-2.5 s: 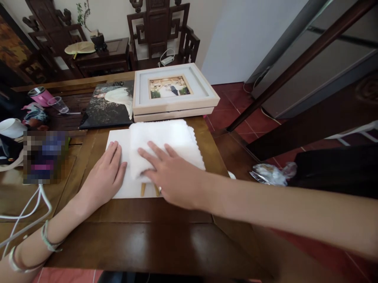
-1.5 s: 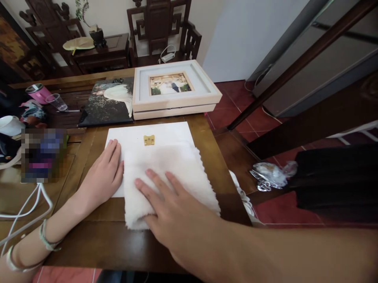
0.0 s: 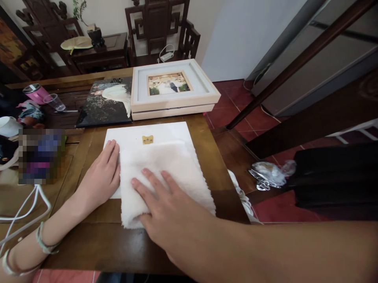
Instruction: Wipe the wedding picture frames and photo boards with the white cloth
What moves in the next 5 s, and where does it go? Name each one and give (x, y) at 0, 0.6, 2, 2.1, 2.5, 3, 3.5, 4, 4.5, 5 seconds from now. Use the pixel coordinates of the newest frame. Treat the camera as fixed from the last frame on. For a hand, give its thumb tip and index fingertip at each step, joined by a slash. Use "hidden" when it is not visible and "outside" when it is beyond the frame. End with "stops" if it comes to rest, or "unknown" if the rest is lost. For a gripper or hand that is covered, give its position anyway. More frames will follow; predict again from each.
white fluffy cloth: (165, 181) (163, 150) (174, 141) (176, 141) (185, 179) (181, 132) (198, 176) (185, 150) (187, 166) (183, 183)
right hand: (157, 236)/(143, 215) (158, 190)/(139, 177) (175, 170)/(156, 165) (177, 170)/(158, 163) (191, 229)/(163, 219) (184, 157)/(168, 157) (197, 224)/(174, 213) (180, 180)/(162, 175) (178, 210)/(160, 195) (163, 219)/(159, 208)

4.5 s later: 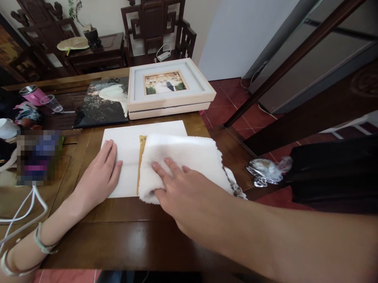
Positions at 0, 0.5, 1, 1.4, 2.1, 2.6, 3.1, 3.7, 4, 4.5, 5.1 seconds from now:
white fluffy cloth: (183, 164) (179, 181) (167, 144) (158, 177) (151, 186) (144, 127) (167, 129) (194, 163) (182, 126) (189, 160) (195, 191)
left hand: (122, 162)/(117, 145) (121, 162)/(118, 145) (121, 162)/(117, 145) (117, 163)/(120, 147) (109, 150)/(117, 143) (118, 159)/(119, 155) (119, 159)/(118, 147) stops
right hand: (175, 207)/(157, 193) (160, 216)/(156, 206) (156, 177)/(146, 169) (139, 212)/(138, 204) (139, 239)/(142, 234) (135, 148)/(132, 154) (163, 138)/(163, 146) (197, 195)/(179, 199) (185, 148)/(166, 148) (203, 192)/(187, 203) (198, 227)/(176, 228)

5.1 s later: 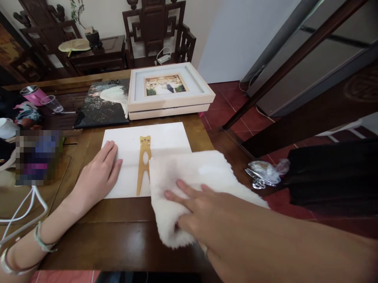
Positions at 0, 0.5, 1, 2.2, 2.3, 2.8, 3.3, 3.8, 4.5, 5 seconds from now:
white fluffy cloth: (195, 191) (174, 135) (170, 178) (152, 132) (142, 137) (145, 155) (127, 128) (173, 129) (177, 134) (187, 163)
left hand: (121, 160)/(119, 147) (120, 160)/(118, 147) (121, 160)/(118, 147) (115, 155)/(111, 136) (107, 149)/(102, 131) (104, 148)/(107, 134) (120, 158)/(120, 160) (120, 159)/(122, 152) stops
right hand: (198, 227)/(176, 228) (163, 158)/(147, 152) (162, 217)/(143, 208) (142, 158)/(128, 155) (133, 167)/(120, 164) (147, 185)/(136, 193) (120, 143)/(115, 149) (169, 134)/(162, 141) (184, 158)/(171, 165) (197, 193)/(177, 202)

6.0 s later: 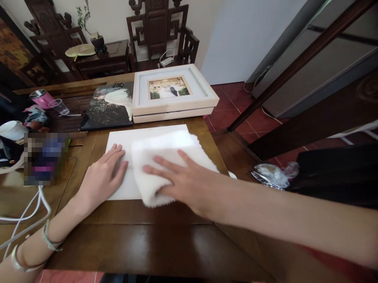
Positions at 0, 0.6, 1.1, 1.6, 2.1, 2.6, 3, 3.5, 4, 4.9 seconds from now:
white fluffy cloth: (169, 163) (162, 176) (159, 140) (152, 187) (149, 138) (134, 135) (186, 134) (196, 163) (189, 138) (154, 168)
white wedding couple photo board with wooden stand: (152, 160) (152, 160) (152, 160) (152, 160) (152, 160) (152, 160) (152, 160) (152, 160) (149, 162) (108, 226)
left hand: (126, 163)/(127, 154) (119, 165)/(127, 155) (117, 157)/(119, 144) (106, 152)/(112, 137) (116, 156)/(118, 143) (125, 163)/(126, 156) (126, 163)/(123, 149) (124, 162)/(117, 147) (108, 149)/(100, 150) unknown
right hand: (190, 195)/(153, 194) (154, 216)/(138, 210) (155, 165)/(133, 161) (144, 228)/(141, 228) (151, 160)/(132, 164) (131, 153)/(122, 154) (185, 144)/(169, 145) (213, 195)/(178, 192) (200, 165)/(175, 162) (168, 233)/(132, 227)

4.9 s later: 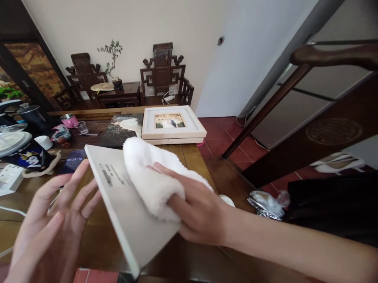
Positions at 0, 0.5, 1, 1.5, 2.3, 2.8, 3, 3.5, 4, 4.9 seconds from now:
white fluffy cloth: (159, 177) (228, 202) (204, 153) (181, 193) stops
white wedding couple photo board with wooden stand: (135, 200) (175, 178) (134, 158) (98, 141) (98, 116) (90, 103) (93, 110) (105, 137) (116, 136) (121, 133)
dark photo board of bride in white gown: (123, 129) (123, 129) (123, 129) (121, 132) (118, 137) (113, 150) (110, 156) (100, 197) (97, 210) (100, 210)
left hand: (74, 200)/(75, 168) (139, 223)/(143, 203) unknown
right hand: (169, 207)/(149, 202) (188, 157)/(190, 149) (191, 157)/(195, 155) (141, 193)/(134, 168) (133, 115)/(121, 118) (137, 111)/(112, 107) (132, 118)/(110, 112) (113, 146)/(109, 140) (117, 151)/(116, 142) (118, 150)/(119, 143)

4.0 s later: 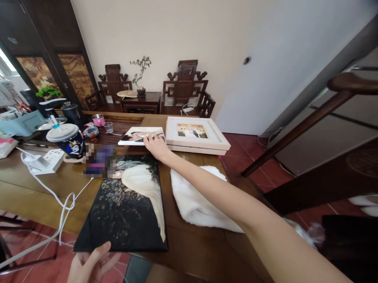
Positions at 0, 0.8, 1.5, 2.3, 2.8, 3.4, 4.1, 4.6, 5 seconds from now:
white fluffy cloth: (201, 200) (201, 200) (207, 194) (222, 152) (208, 173) (206, 168) (205, 176) (197, 161) (196, 162)
dark photo board of bride in white gown: (129, 197) (131, 197) (131, 201) (174, 205) (189, 179) (186, 173) stops
left hand: (114, 242)/(102, 236) (114, 244)/(102, 236) (111, 240)/(94, 220) (130, 198)/(127, 189) (156, 161)/(150, 164) (157, 156)/(149, 157) (165, 165)/(161, 155) (164, 167)/(161, 156) (165, 171)/(160, 157)
right hand: (146, 149)/(146, 141) (145, 148)/(146, 142) (196, 203)/(192, 196) (279, 177)/(255, 175) (232, 189)/(213, 188) (216, 185)/(198, 179) (211, 191)/(195, 187) (204, 174)/(189, 171) (202, 178)/(187, 174)

